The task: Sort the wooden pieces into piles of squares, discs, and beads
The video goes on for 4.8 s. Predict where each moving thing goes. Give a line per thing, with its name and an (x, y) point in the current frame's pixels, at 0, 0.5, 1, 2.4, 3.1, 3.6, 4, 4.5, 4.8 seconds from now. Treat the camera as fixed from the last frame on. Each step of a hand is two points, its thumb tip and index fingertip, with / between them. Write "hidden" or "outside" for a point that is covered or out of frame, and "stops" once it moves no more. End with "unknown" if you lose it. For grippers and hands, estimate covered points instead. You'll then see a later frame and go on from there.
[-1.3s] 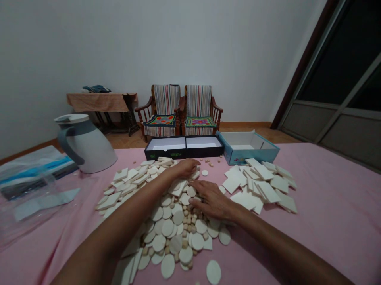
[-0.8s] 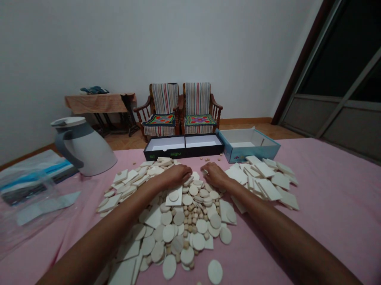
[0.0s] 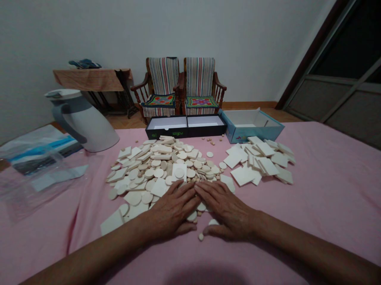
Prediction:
small wooden bead: (201, 237) (201, 237) (201, 237) (204, 220) hidden hidden hidden hidden hidden
wooden square tiles: (134, 234) (134, 234) (134, 234) (134, 234) (134, 234) (134, 234) (135, 233) (142, 228) (141, 228)
left hand: (198, 232)/(205, 198) (186, 183)/(189, 177) (183, 191)/(181, 188) (193, 224)/(194, 221) (189, 175)/(190, 171) (157, 202)/(153, 199) (139, 243)/(133, 201) (153, 224)/(148, 197) (153, 223)/(145, 197)
right hand: (204, 237)/(194, 190) (194, 189)/(187, 176) (208, 186)/(207, 188) (206, 230)/(204, 227) (200, 172)/(200, 168) (178, 262)/(180, 218) (189, 213)/(183, 208) (194, 211)/(187, 210) (185, 178)/(181, 176)

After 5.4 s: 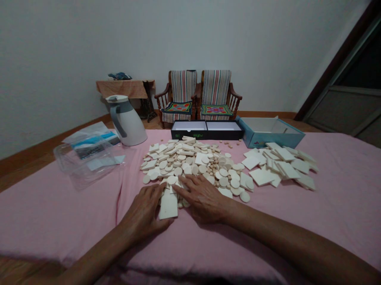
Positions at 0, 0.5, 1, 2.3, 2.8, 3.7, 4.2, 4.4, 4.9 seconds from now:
wooden square tiles: (168, 206) (174, 197) (178, 189) hidden hidden hidden hidden hidden hidden
left hand: (169, 214)/(168, 184) (166, 206)/(175, 180) (176, 195)/(179, 175) (171, 217)/(174, 185) (180, 197)/(180, 182) (185, 154)/(187, 145) (179, 223)/(180, 198) (187, 219)/(183, 194) (185, 206)/(183, 195)
right hand: (187, 207)/(173, 187) (188, 208)/(175, 180) (186, 193)/(177, 176) (196, 207)/(191, 183) (195, 195)/(192, 191) (192, 151)/(193, 145) (215, 247)/(201, 238) (213, 242)/(202, 237) (207, 182)/(199, 173)

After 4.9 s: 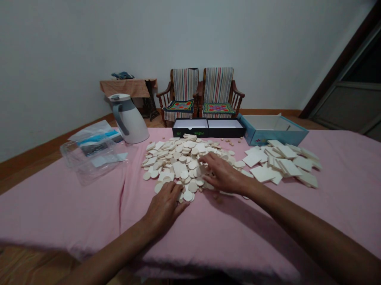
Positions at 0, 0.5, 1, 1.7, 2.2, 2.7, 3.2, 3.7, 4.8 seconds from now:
left hand: (186, 202)/(184, 192) (190, 202)/(186, 181) (188, 194)/(188, 186) (184, 186)/(188, 180) (185, 169)/(188, 166) (189, 151)/(188, 139) (188, 201)/(187, 199) (192, 194)/(190, 195) (191, 185)/(189, 186)
right hand: (206, 178)/(200, 169) (195, 195)/(194, 181) (193, 187)/(192, 184) (193, 183)/(189, 181) (192, 164)/(189, 163) (199, 147)/(197, 143) (209, 196)/(206, 173) (199, 186)/(203, 179) (195, 181)/(192, 181)

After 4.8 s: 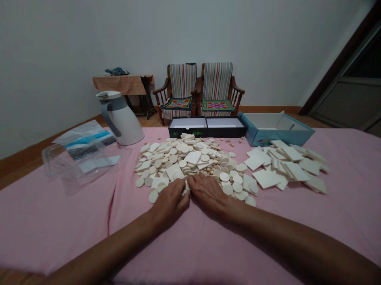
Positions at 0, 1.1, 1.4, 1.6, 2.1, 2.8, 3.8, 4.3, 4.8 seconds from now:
left hand: (188, 193)/(187, 194) (189, 145)/(185, 144) (205, 187)/(199, 182) (214, 211)/(207, 193) (212, 199)/(209, 189) (210, 201)/(209, 187) (212, 180)/(210, 172) (186, 147)/(182, 139) (234, 226)/(229, 196)
right hand: (193, 188)/(190, 188) (187, 134)/(191, 135) (212, 164)/(214, 166) (222, 198)/(218, 176) (217, 201)/(213, 175) (219, 202)/(212, 177) (217, 183)/(212, 170) (191, 149)/(187, 140) (245, 182)/(237, 172)

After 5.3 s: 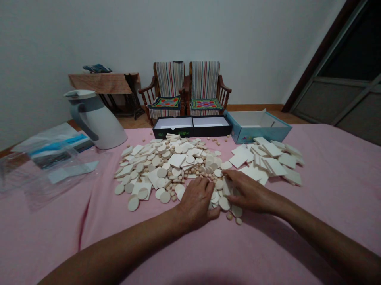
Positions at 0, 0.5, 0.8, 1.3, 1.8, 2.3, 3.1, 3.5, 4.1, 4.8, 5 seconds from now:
left hand: (219, 208)/(216, 189) (216, 204)/(213, 185) (216, 199)/(212, 182) (207, 178)/(201, 171) (162, 150)/(159, 144) (160, 153)/(156, 142) (224, 208)/(218, 190) (217, 202)/(209, 196) (198, 167)/(192, 166) (170, 148)/(165, 143) (155, 141)/(159, 140)
right hand: (230, 195)/(221, 173) (226, 203)/(215, 177) (227, 196)/(215, 176) (214, 178)/(203, 166) (169, 149)/(160, 140) (194, 155)/(187, 151) (230, 222)/(224, 207) (219, 212)/(218, 206) (223, 198)/(221, 202) (224, 202)/(224, 211) (218, 195)/(219, 205)

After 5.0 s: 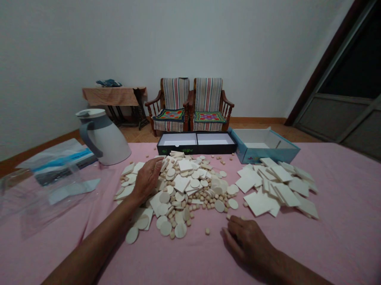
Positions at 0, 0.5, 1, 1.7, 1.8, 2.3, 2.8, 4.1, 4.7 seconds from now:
wooden square tile: (258, 203) (258, 203) (258, 203) (258, 203) (258, 203) (258, 203) (258, 203) (258, 203) (259, 216)
right hand: (226, 228)/(227, 240) (157, 155)/(162, 160) (213, 164)/(214, 167) (201, 156)/(198, 157) (197, 157)/(196, 161) (212, 171)/(206, 173) (242, 201)/(231, 187) (269, 204)/(254, 191) (271, 228)/(248, 210)

